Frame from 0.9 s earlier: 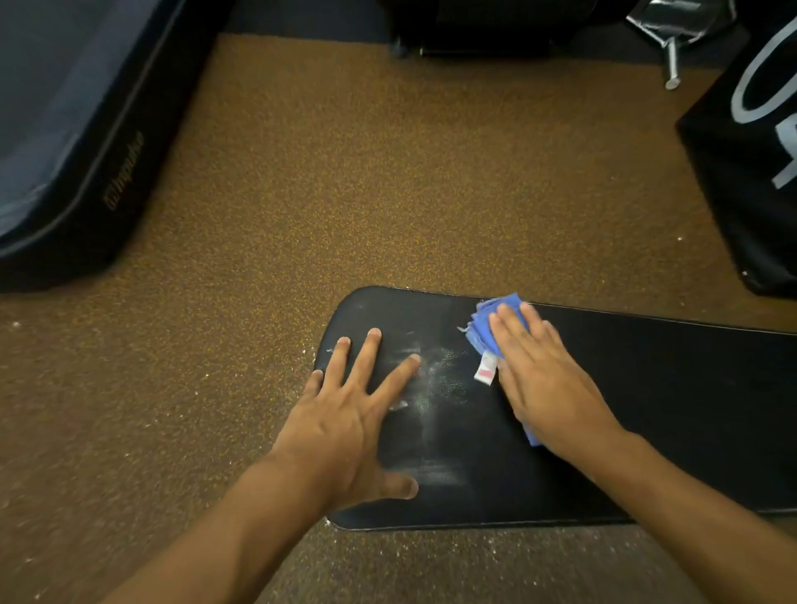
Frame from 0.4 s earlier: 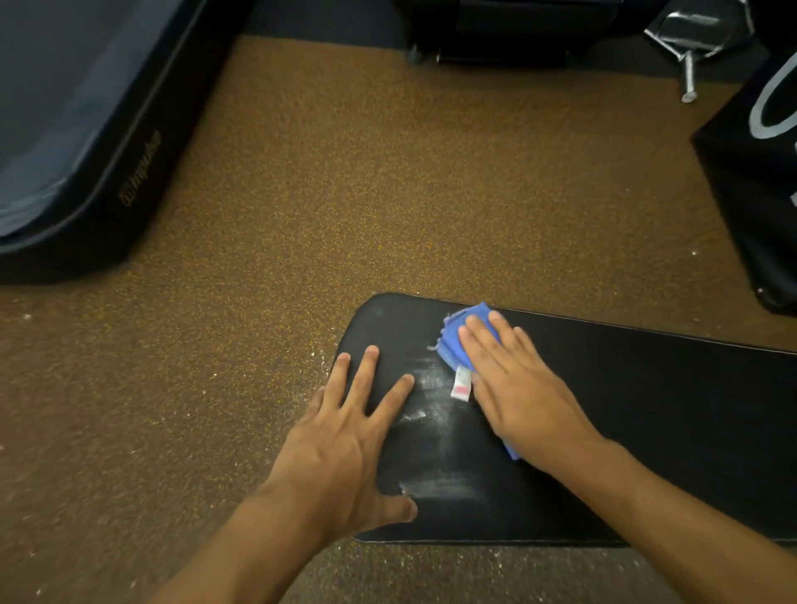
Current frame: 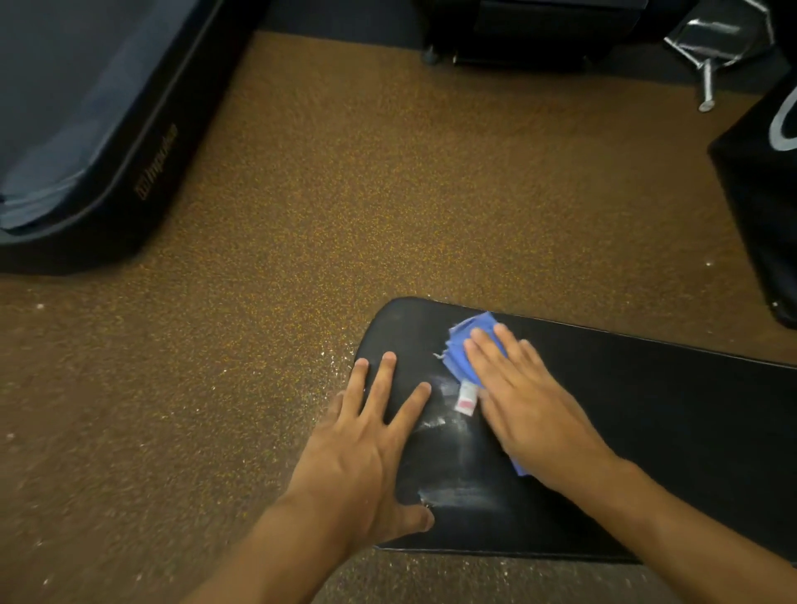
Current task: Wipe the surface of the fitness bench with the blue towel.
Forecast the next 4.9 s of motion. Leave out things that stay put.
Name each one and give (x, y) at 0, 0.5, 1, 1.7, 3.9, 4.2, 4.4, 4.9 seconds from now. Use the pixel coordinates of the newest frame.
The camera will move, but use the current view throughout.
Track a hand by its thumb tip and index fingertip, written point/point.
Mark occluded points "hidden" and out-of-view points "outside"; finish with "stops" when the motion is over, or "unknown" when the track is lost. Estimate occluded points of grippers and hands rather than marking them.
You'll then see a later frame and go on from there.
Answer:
blue towel: (467, 350) (480, 332) (451, 324) (391, 318) (396, 348) (371, 412) (379, 354) (374, 383)
left hand: (442, 511)/(434, 374) (442, 513)/(435, 375) (444, 511)/(411, 370) (449, 510)/(403, 370) unknown
right hand: (487, 391)/(473, 342) (498, 361)/(488, 319) (471, 351)/(460, 310) (410, 353)/(400, 314) (422, 380)/(412, 331) (411, 452)/(380, 404) (407, 381)/(395, 334) (397, 422)/(381, 371)

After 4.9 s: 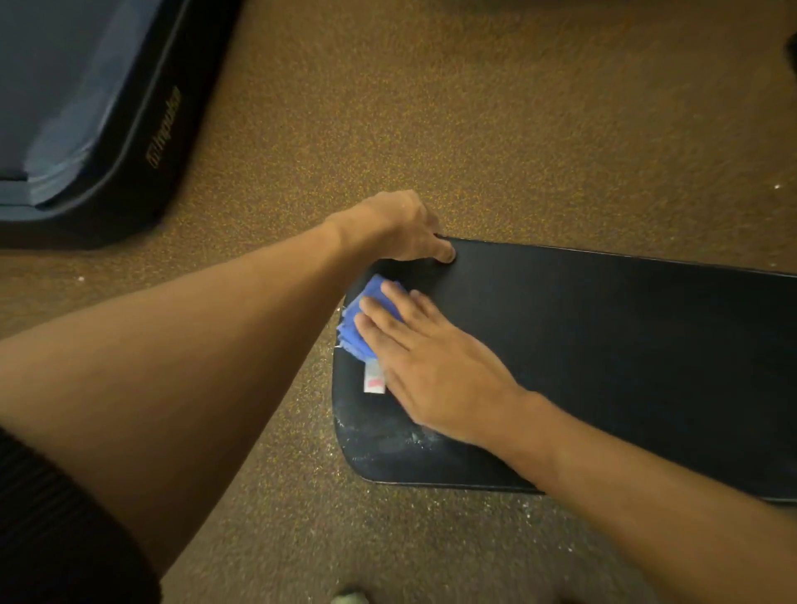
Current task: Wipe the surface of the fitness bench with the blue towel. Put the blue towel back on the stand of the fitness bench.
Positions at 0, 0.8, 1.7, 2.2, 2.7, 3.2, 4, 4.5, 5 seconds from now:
blue towel: (361, 321) (378, 362) (377, 402) (385, 395) (448, 368) (503, 406) (578, 436) (587, 449) outside
left hand: (454, 252)/(433, 245) (451, 250)/(438, 223) (430, 345)/(449, 277) (431, 345)/(444, 282) (434, 349)/(446, 282) (433, 348)/(448, 281) (574, 376)/(579, 307) (560, 384)/(577, 378) outside
right hand: (386, 359)/(369, 309) (414, 408)/(388, 353) (417, 449)/(385, 389) (419, 439)/(396, 377) (473, 422)/(456, 361) (536, 473)/(511, 407) (647, 452)/(657, 432) (631, 480)/(652, 471) outside

